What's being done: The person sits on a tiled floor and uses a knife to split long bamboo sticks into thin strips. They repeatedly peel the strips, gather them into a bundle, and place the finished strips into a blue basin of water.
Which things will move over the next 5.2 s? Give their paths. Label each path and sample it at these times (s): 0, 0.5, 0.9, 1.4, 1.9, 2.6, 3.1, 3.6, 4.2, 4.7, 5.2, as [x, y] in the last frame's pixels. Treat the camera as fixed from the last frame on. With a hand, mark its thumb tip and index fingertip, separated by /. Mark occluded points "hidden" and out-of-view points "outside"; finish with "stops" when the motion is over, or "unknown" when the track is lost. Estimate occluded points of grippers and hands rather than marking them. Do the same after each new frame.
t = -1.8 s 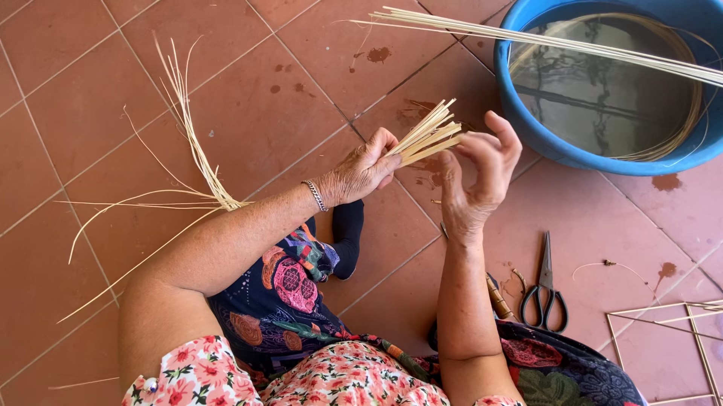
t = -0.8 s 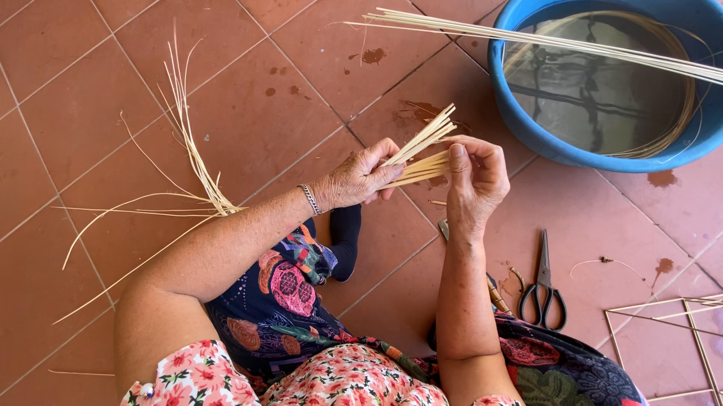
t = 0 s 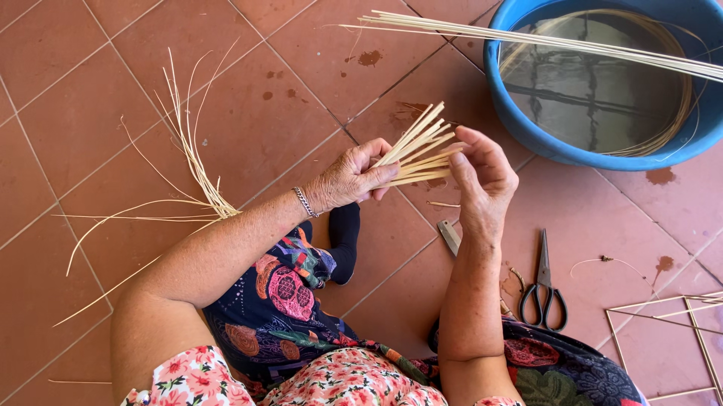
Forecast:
bundle of pale bamboo strips: [401, 161] [405, 167] [406, 167] [403, 164] [403, 164] [401, 163] [401, 160] [391, 149] [379, 121] [403, 151] [405, 151]
left hand: [395, 167]/[394, 169] [399, 171]/[397, 181] [401, 174]/[398, 179] [399, 168]/[400, 175] [399, 167]/[398, 173] [397, 165]/[397, 170] [397, 162]/[395, 167] [394, 157]/[390, 161] [376, 128]/[376, 135] [400, 160]/[396, 159] [399, 153]/[402, 161]
right hand: [451, 155]/[464, 130] [446, 150]/[451, 143] [434, 154]/[439, 148] [449, 153]/[466, 133] [446, 159]/[459, 135] [450, 157]/[463, 133] [439, 150]/[456, 138] [410, 159]/[409, 163] [436, 164]/[439, 168] [437, 151]/[433, 145] [441, 153]/[434, 144]

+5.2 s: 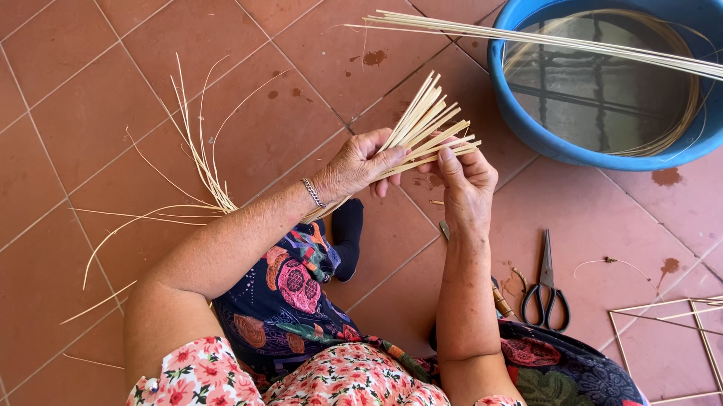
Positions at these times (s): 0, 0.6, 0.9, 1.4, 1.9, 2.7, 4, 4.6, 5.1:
bundle of pale bamboo strips: [409, 147] [408, 151] [413, 147] [417, 179] [410, 152] [402, 169] [356, 134] [370, 158] [371, 120]
left hand: [403, 149]/[406, 158] [408, 161]/[409, 164] [404, 151]/[413, 164] [410, 182]/[419, 177] [403, 154]/[407, 172] [397, 188]/[391, 187] [245, 88]/[222, 96] [303, 168]/[289, 170] [272, 153]/[274, 132]
right hand: [445, 149]/[438, 140] [442, 151]/[445, 139] [439, 149]/[441, 122] [469, 149]/[437, 123] [518, 149]/[471, 103] [508, 140]/[491, 141] [628, 171]/[602, 174] unknown

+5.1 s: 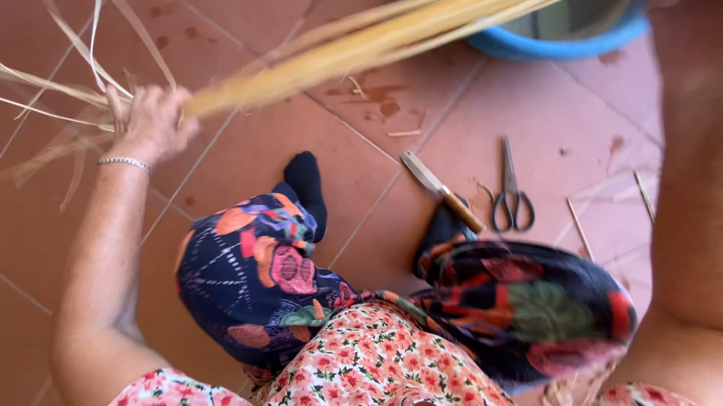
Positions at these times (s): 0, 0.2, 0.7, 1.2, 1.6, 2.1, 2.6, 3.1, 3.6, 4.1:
bundle of pale bamboo strips: [311, 68] [404, 126] [517, 125] [472, 131] [475, 115] [480, 113] [475, 113] [472, 114] [482, 128] [503, 136]
tangled thin bamboo strand: hidden hidden [666, 354] [666, 354] [624, 356] [600, 346] [582, 334] stops
short thin bamboo tying strip: hidden hidden hidden hidden hidden hidden [575, 325] [587, 330] [593, 299] [541, 118]
left hand: [194, 134]/[185, 104] [269, 139]/[270, 80] [495, 149]/[494, 133] [463, 125]/[461, 133] [469, 118]/[462, 127] [475, 117]/[468, 128] [470, 116]/[466, 125] [468, 118]/[462, 126] [485, 123]/[485, 133] [497, 134]/[501, 136]
right hand: outside [720, 61]/[685, 80] [695, 98]/[645, 102] [584, 156]/[563, 135] [537, 315]/[543, 316] [522, 321]/[525, 322] [561, 318]/[561, 326] [579, 325]/[589, 324] [576, 305]/[584, 305] [540, 157]/[539, 146]

